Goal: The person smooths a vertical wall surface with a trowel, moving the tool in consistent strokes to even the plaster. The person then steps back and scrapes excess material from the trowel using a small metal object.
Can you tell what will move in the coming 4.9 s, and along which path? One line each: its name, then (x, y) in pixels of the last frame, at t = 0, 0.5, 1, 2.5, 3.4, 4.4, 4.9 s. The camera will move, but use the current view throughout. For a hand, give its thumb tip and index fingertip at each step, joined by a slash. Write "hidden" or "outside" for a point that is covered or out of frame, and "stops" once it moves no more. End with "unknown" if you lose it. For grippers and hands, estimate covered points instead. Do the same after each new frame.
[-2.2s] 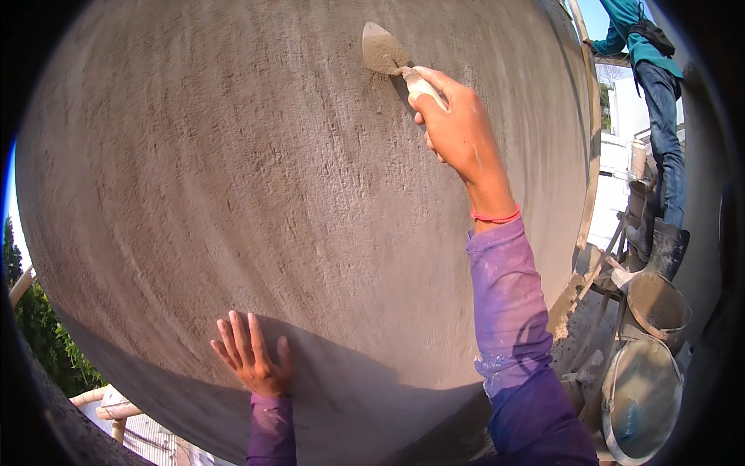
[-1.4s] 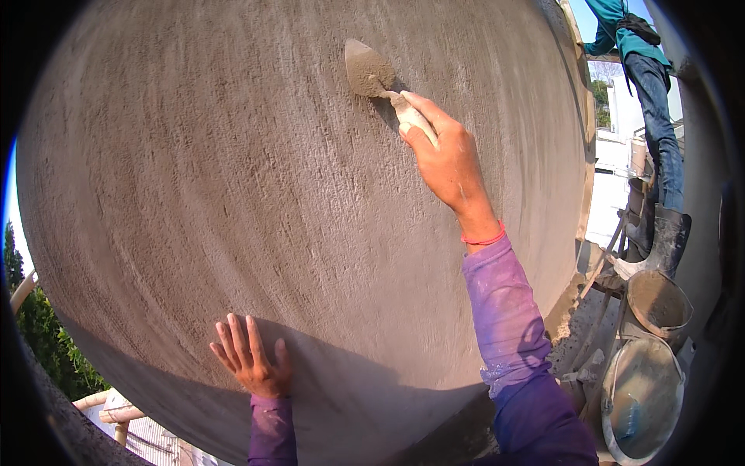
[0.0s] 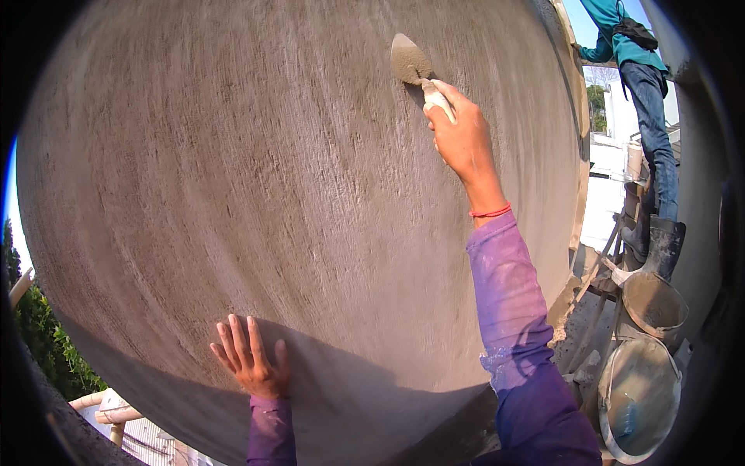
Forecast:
pointed metal trowel with pale handle: (420, 79) (421, 64) (405, 58) (280, 65) (247, 202) (245, 208) (174, 252)
right hand: (429, 107)/(433, 88) (427, 85)/(433, 61) (404, 79)/(413, 60) (279, 102)/(298, 75) (247, 246)/(273, 212) (235, 250)/(266, 214) (189, 305)/(195, 259)

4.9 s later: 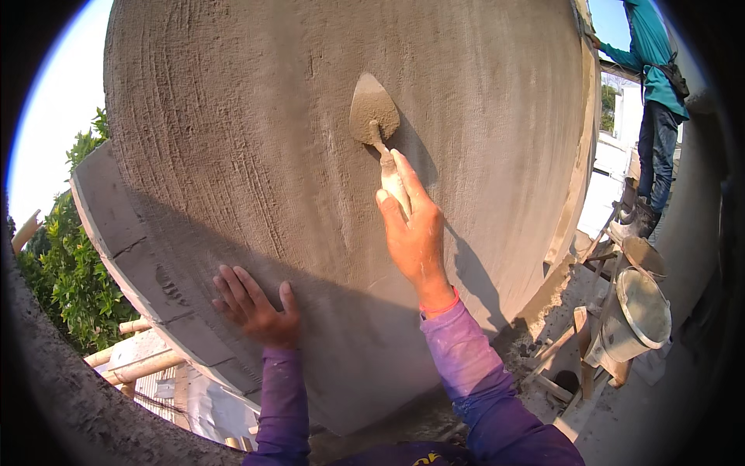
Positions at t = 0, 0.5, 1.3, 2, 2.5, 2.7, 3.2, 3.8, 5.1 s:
pointed metal trowel with pale handle: (377, 137) (380, 139) (375, 113) (404, 114) (417, 164) (377, 215) (412, 270) (415, 247) (415, 308)
right hand: (386, 187)/(400, 147) (367, 183)/(385, 149) (368, 155)/(393, 117) (401, 152)/(422, 127) (403, 204)/(426, 173) (368, 267)/(396, 232) (392, 290)/(400, 281) (400, 277)/(408, 264) (397, 329)/(402, 325)

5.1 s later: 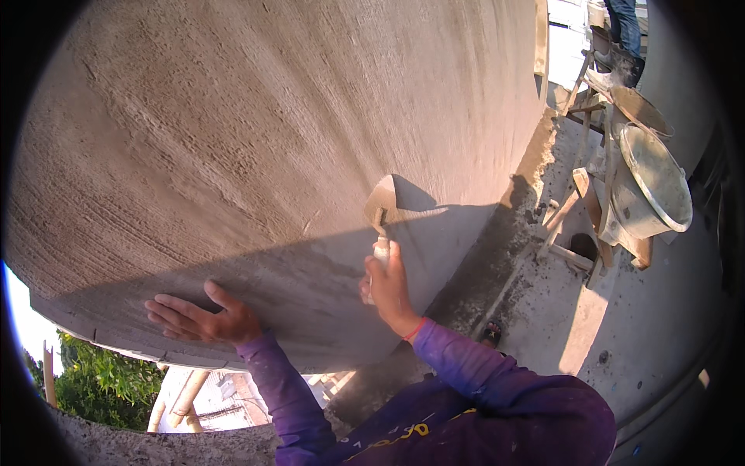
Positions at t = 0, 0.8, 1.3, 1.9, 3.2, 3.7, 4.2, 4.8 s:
pointed metal trowel with pale handle: (380, 225) (370, 214) (365, 199) (362, 187) (355, 167) (342, 142) (337, 134) (386, 196)
right hand: (366, 258)/(372, 249) (362, 253)/(366, 240) (362, 244)/(366, 229) (358, 232)/(364, 216) (351, 213)/(362, 195) (343, 198)/(354, 177) (338, 188)/(351, 163) (376, 229)/(382, 219)

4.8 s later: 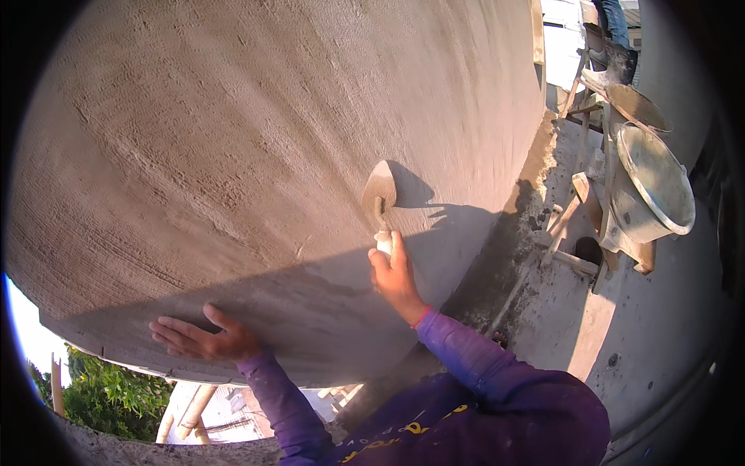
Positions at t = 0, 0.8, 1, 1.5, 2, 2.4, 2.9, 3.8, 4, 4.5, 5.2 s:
pointed metal trowel with pale handle: (381, 216) (384, 223) (384, 227) (370, 211) (412, 237) (413, 230) (417, 236) (408, 244) (416, 248) (425, 252) (424, 245)
right hand: (371, 249)/(378, 238) (376, 259)/(381, 246) (375, 260)/(381, 247) (360, 249)/(370, 233) (399, 261)/(405, 256) (402, 253)/(406, 246) (405, 257)/(410, 251) (401, 272)/(401, 272) (404, 270)/(404, 268) (412, 269)/(411, 268) (415, 264)/(415, 262)

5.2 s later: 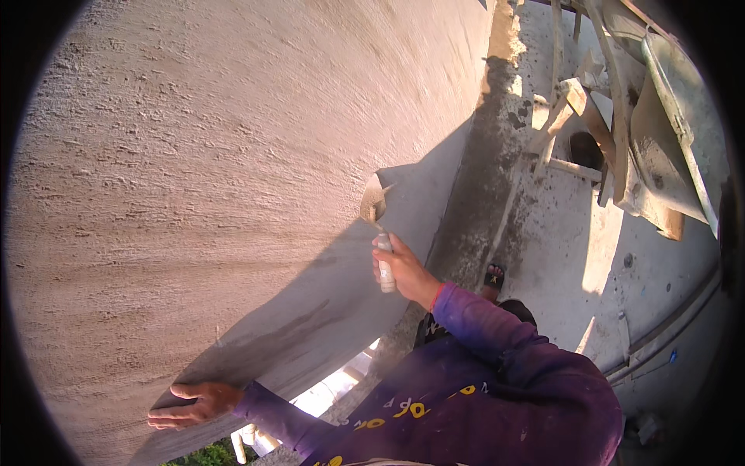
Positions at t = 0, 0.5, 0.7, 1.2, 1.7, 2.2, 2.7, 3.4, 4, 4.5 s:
pointed metal trowel with pale handle: (375, 220) (379, 217) (349, 208) (370, 212) (385, 217) (386, 219) (343, 219) (400, 217) (397, 218) (388, 207)
right hand: (370, 250)/(371, 244) (370, 243)/(372, 238) (354, 245)/(356, 237) (371, 244)/(371, 237) (386, 245)/(383, 238) (388, 247)/(384, 241) (358, 256)/(355, 247) (394, 237)/(396, 234) (393, 243)/(395, 240) (386, 235)/(388, 232)

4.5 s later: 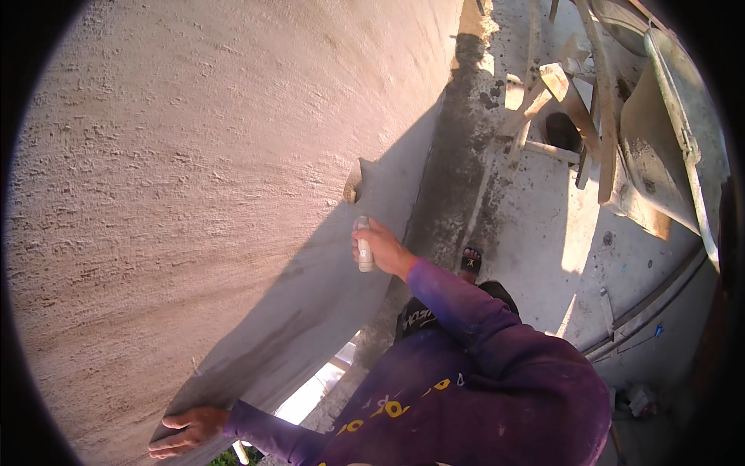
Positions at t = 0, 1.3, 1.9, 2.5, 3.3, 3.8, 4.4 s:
pointed metal trowel with pale handle: (355, 204) (372, 109) (329, 84) (336, 87) (324, 81) (384, 80) (382, 72)
right hand: (355, 233)/(356, 229) (369, 126)/(386, 113) (334, 108)/(349, 92) (341, 108)/(359, 95) (335, 106)/(349, 90) (381, 88)/(383, 90) (380, 82)/(387, 77)

